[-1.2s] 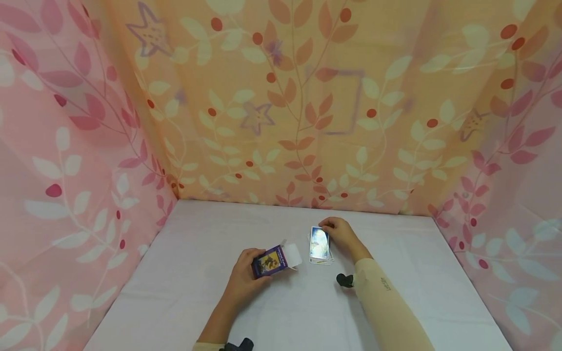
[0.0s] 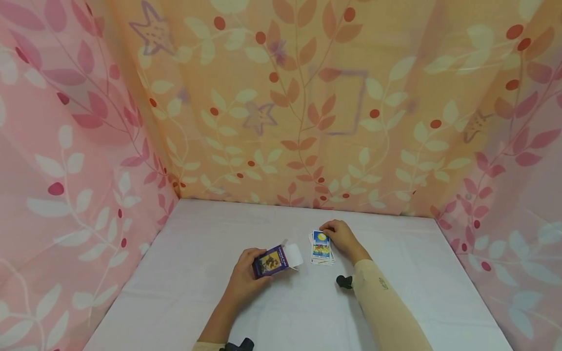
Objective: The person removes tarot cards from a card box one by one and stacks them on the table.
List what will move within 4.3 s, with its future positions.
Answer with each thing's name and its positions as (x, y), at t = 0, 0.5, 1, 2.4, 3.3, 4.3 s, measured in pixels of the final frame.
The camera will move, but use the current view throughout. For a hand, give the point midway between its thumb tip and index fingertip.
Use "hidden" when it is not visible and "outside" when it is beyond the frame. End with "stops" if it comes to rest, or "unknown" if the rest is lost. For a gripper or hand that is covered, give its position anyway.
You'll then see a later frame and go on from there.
right hand: (322, 231) (322, 232) (322, 232) (325, 235) (325, 248) (333, 258)

